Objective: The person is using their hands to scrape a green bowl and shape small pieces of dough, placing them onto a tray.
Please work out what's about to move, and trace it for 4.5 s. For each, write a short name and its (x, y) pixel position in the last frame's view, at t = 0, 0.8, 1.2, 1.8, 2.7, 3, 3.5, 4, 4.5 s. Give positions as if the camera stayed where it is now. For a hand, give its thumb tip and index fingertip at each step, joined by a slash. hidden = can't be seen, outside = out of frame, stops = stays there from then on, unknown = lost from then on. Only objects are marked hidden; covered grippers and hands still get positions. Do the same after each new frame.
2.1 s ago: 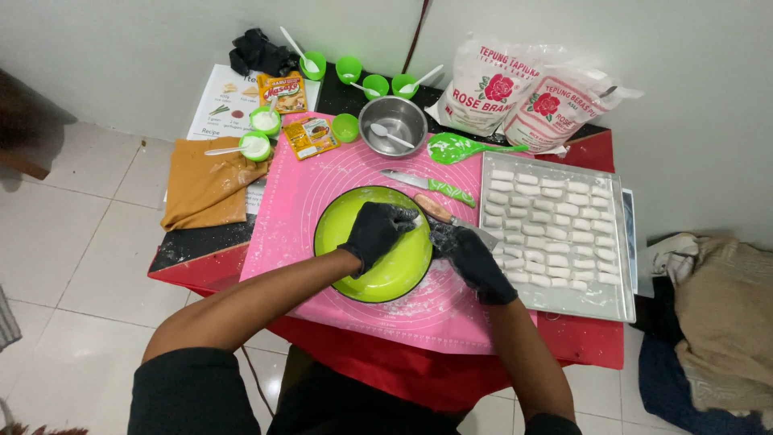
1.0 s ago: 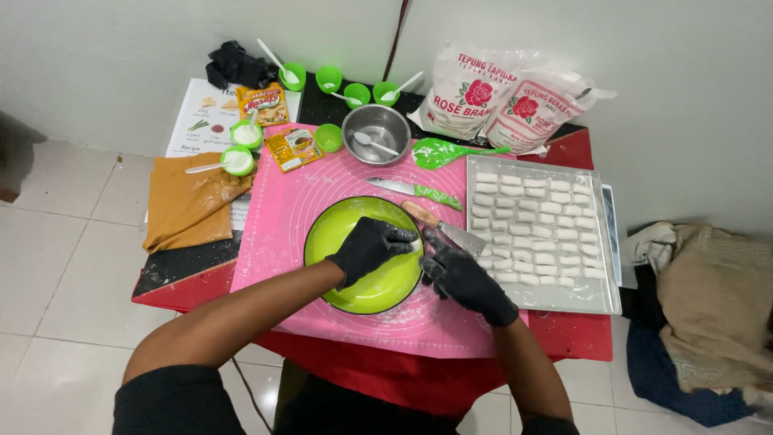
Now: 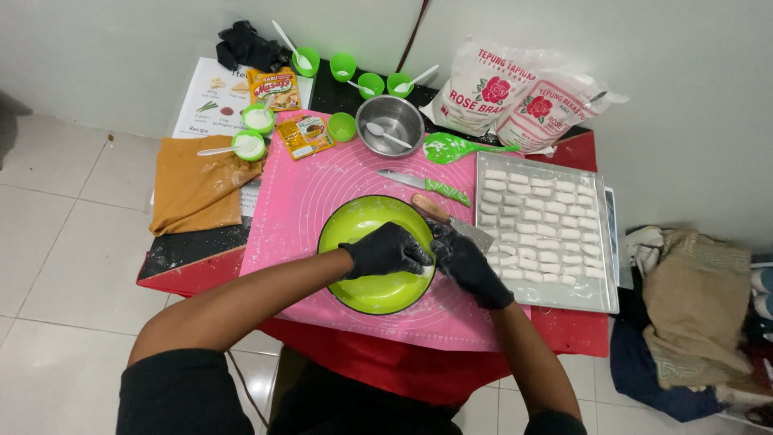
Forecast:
small piece of white dough: (428, 269) (416, 241) (421, 242) (419, 287) (400, 233) hidden hidden hidden hidden
flour-dusted black glove: (469, 266) (472, 271) (463, 287) (465, 280) (457, 244) (461, 267) (459, 280) stops
left hand: (427, 271)/(429, 263) (415, 243)/(418, 236) (420, 244)/(421, 239) (417, 287)/(425, 281) (395, 234)/(396, 227) (394, 231)/(397, 220) (406, 243)/(403, 239) (410, 272)/(406, 268) (396, 293)/(395, 287)
right hand: (416, 243)/(416, 234) (432, 242)/(428, 221) (420, 267)/(418, 256) (416, 250)/(419, 234) (411, 220)/(404, 204) (402, 235)/(410, 202) (419, 249)/(425, 233) (422, 264)/(421, 245) (420, 264)/(416, 249)

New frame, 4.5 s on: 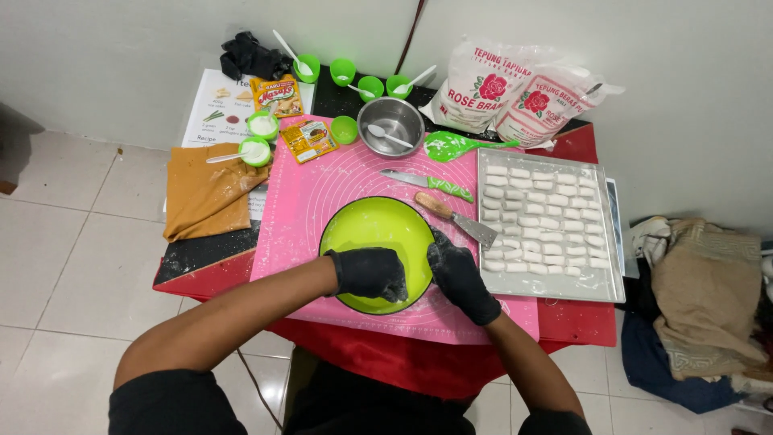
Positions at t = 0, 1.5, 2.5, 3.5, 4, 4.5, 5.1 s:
flour-dusted black glove: (460, 277) (465, 215) (500, 173) (502, 175) (498, 182) (499, 185) (516, 158)
left hand: (403, 292)/(402, 286) (411, 152)/(422, 147) (452, 136)/(450, 125) (459, 140)/(457, 130) (467, 165)/(466, 154) (461, 158)/(459, 151) (514, 236)/(508, 214)
right hand: (425, 264)/(421, 249) (404, 182)/(408, 153) (494, 132)/(482, 103) (517, 135)/(501, 100) (519, 141)/(466, 100) (489, 147)/(455, 113) (537, 114)/(525, 91)

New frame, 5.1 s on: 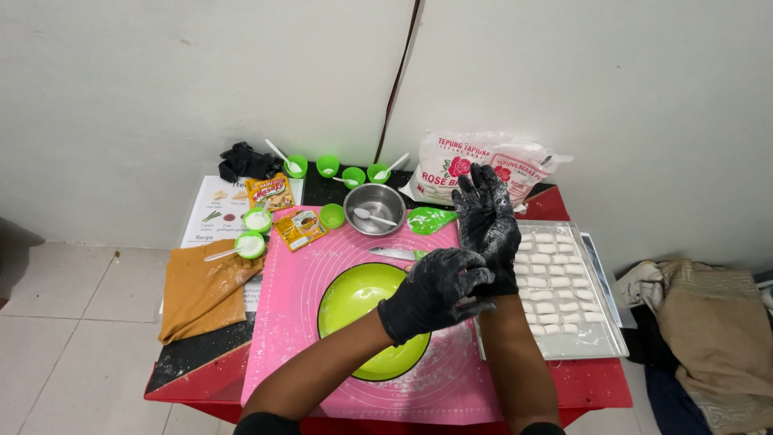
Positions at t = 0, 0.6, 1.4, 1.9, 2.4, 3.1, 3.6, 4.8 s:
flour-dusted black glove: (488, 226) (476, 229) (437, 249) (422, 245) (419, 248) (451, 235) (455, 242) (438, 257)
left hand: (495, 300)/(485, 280) (459, 262)/(467, 248) (431, 234)/(423, 225) (412, 217)/(405, 213) (408, 210)/(399, 216) (458, 267)/(453, 260) (448, 241)/(440, 217) (452, 246)/(453, 236)
right hand: (498, 187)/(485, 169) (475, 199)/(468, 190) (416, 231)/(413, 210) (413, 230)/(408, 212) (393, 242)/(378, 235) (420, 254)/(409, 236) (443, 234)/(444, 229) (441, 269)/(428, 253)

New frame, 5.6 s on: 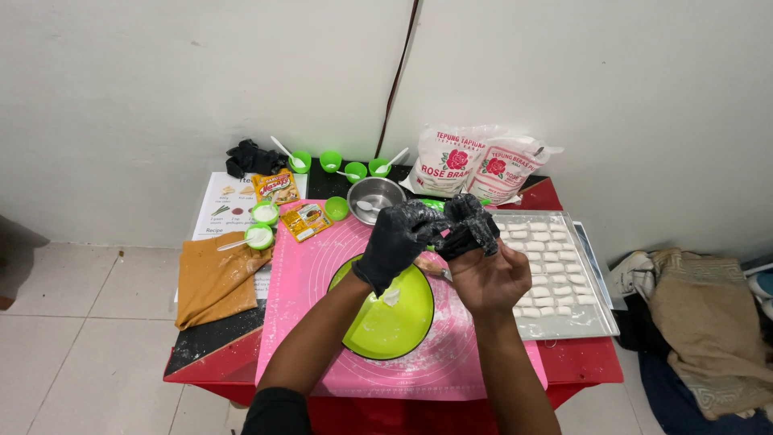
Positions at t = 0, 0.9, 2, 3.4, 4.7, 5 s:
flour-dusted black glove: (466, 227) (467, 225) (461, 231) (449, 244) (447, 234) (445, 235)
left hand: (447, 218)/(446, 221) (435, 206)/(439, 207) (434, 209)/(435, 205) (430, 205)/(430, 200) (431, 206)/(432, 207) (419, 202)/(420, 201)
right hand: (505, 250)/(487, 221) (489, 250)/(480, 219) (493, 249)/(471, 224) (476, 234)/(449, 229) (443, 264)/(435, 264) (441, 264)/(439, 264)

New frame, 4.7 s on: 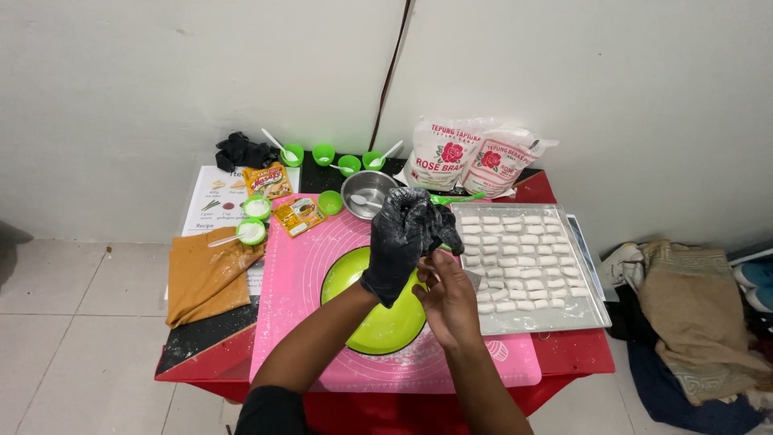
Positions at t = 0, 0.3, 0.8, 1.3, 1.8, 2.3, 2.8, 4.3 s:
flour-dusted black glove: (443, 228) (441, 229) (454, 244) (410, 253) (393, 248) (400, 253) (395, 283) (414, 275)
left hand: (427, 200)/(428, 201) (415, 196)/(416, 194) (402, 180)/(400, 191) (380, 204)/(381, 191) (377, 242)/(376, 237) (369, 262)/(375, 253) (381, 260)/(383, 251) (379, 253)/(378, 248)
right hand: (439, 258)/(431, 258) (437, 258)/(435, 258) (487, 269)/(484, 264) (425, 246)/(426, 235) (406, 228)/(408, 222) (412, 231)/(409, 236) (422, 256)/(429, 253) (436, 272)/(442, 276)

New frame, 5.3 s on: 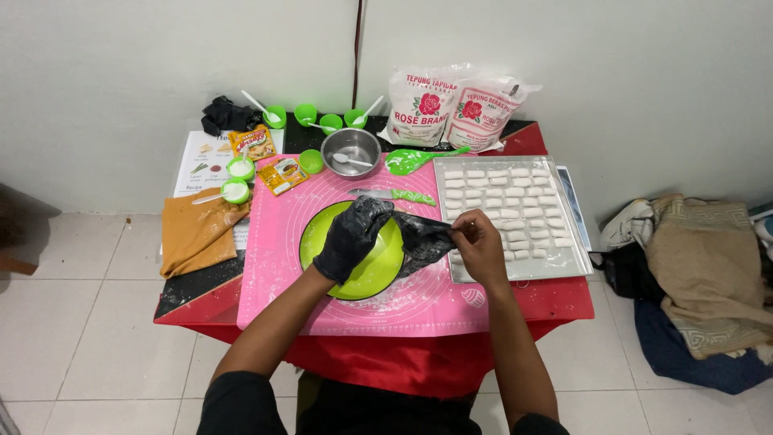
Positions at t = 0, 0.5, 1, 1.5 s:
left hand: (388, 214)/(390, 210) (408, 223)/(408, 219) (416, 214)/(417, 209) (405, 222)/(418, 215)
right hand: (452, 231)/(456, 229) (436, 243)/(440, 237) (455, 244)/(453, 244) (458, 250)/(453, 248)

